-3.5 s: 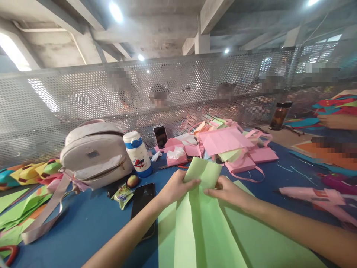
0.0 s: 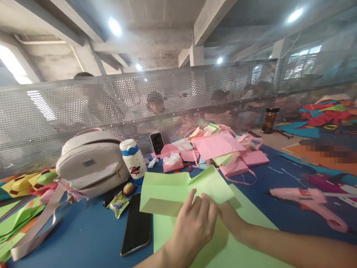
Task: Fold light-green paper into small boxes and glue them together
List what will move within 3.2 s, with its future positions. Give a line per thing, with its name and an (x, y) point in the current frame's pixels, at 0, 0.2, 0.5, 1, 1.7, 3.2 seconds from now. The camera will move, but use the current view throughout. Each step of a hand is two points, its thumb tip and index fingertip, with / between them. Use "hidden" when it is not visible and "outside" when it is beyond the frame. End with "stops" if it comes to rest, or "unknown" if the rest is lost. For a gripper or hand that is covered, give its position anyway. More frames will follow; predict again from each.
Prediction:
folded light-green paper: (187, 192) (190, 186) (201, 188) (206, 212) (202, 205) (204, 212)
left hand: (206, 208)/(210, 203) (205, 202)/(207, 197) (197, 211)/(201, 205) (202, 242)/(204, 232) unknown
right hand: (202, 193)/(199, 202) (202, 190)/(204, 204) (249, 174)/(241, 174) (219, 228)/(212, 236) (204, 228)/(198, 226) (226, 229)/(216, 237)

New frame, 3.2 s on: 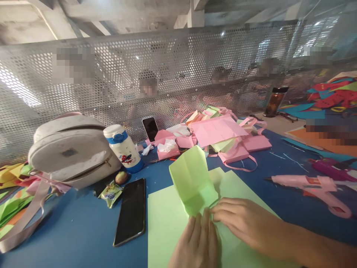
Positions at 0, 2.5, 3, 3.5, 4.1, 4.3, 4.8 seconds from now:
folded light-green paper: (201, 201) (206, 203) (199, 185) (192, 185) (194, 189) (197, 189) (193, 185)
left hand: (211, 240)/(212, 223) (212, 228)/(209, 229) (204, 204)/(210, 202) (195, 196)/(190, 174) (192, 200)/(183, 174) (194, 201)/(189, 177) (189, 200)/(195, 185)

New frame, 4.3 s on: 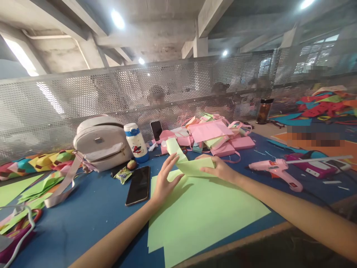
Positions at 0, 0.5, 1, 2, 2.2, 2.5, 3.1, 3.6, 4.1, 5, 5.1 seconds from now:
folded light-green paper: (186, 165) (184, 161) (186, 163) (185, 162) (184, 161) (185, 160) (180, 160) (181, 159) (191, 162) stops
left hand: (183, 172)/(181, 155) (180, 172)/(184, 159) (180, 172)/(183, 163) (180, 170)/(181, 162) (179, 168)/(164, 149) (175, 165)/(172, 154) (180, 168)/(174, 153) (183, 174)/(168, 149) (185, 177)/(177, 153) (184, 175)/(183, 167) (183, 175)/(184, 170)
right hand: (199, 168)/(196, 165) (196, 163)/(192, 159) (191, 169)/(189, 169) (189, 169)/(190, 170) (189, 169)/(189, 171) (190, 171)/(189, 173) (190, 167)/(191, 167) (188, 173)/(192, 174) (187, 182)/(183, 175) (186, 176)/(181, 171) (185, 176)/(181, 170)

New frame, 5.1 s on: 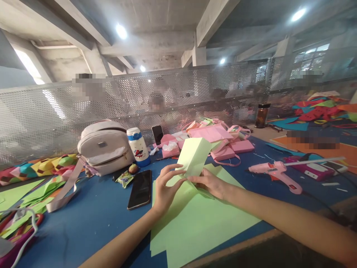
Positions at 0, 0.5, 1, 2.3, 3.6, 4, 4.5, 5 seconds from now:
folded light-green paper: (194, 165) (195, 165) (197, 164) (199, 166) (191, 165) (190, 164) (187, 162) (185, 161)
left hand: (185, 177)/(186, 173) (188, 181)/(189, 170) (183, 173)/(181, 172) (187, 177)/(183, 193) (182, 174)/(181, 172) (181, 175)/(184, 169) (183, 177)/(188, 168) (185, 175)/(193, 165)
right hand: (188, 178)/(183, 173) (188, 180)/(184, 176) (188, 176)/(186, 175) (187, 176)/(188, 177) (188, 176)/(185, 174) (190, 178)/(187, 176) (191, 178)/(192, 176) (190, 178)/(194, 178)

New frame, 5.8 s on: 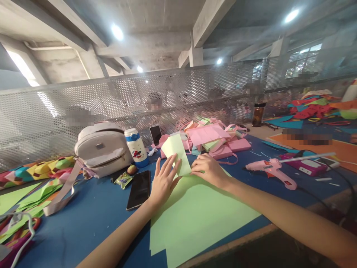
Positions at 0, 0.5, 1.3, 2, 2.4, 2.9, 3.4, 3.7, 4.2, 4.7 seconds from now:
folded light-green paper: (180, 161) (182, 162) (178, 163) (173, 163) (172, 164) (179, 166) (191, 159) (190, 161) stops
left hand: (179, 174)/(183, 160) (178, 172)/(181, 175) (179, 169)/(171, 153) (171, 164)/(162, 156) (171, 165)/(162, 157) (176, 169)/(161, 158) (186, 175)/(181, 181) (188, 180)/(189, 190) (187, 184)/(188, 198) (187, 183)/(188, 196)
right hand: (189, 173)/(190, 175) (188, 173)/(189, 175) (188, 176)/(189, 177) (189, 174)/(190, 173) (190, 181)/(187, 179) (185, 186)/(187, 186) (184, 171)/(186, 172) (183, 174)/(191, 180) (184, 178)/(188, 180) (184, 179)/(188, 181)

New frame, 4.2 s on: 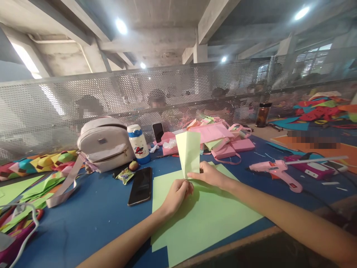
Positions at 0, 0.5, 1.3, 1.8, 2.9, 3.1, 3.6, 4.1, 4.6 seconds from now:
folded light-green paper: (190, 160) (192, 159) (194, 159) (192, 157) (195, 159) (197, 160) (200, 161) (199, 161) (187, 158)
left hand: (190, 182)/(191, 196) (189, 181)/(190, 194) (188, 180)/(189, 191) (190, 186)/(189, 191) (194, 177)/(194, 187) (194, 177)/(194, 188) (194, 178)/(193, 190) (193, 177)/(193, 189) (189, 175)/(185, 187)
right hand: (186, 176)/(191, 178) (187, 176)/(190, 179) (187, 177)/(187, 176) (187, 180)/(186, 172) (187, 175)/(189, 179) (188, 177)/(190, 178) (189, 177)/(190, 176) (189, 174)/(189, 172) (188, 175)/(186, 176)

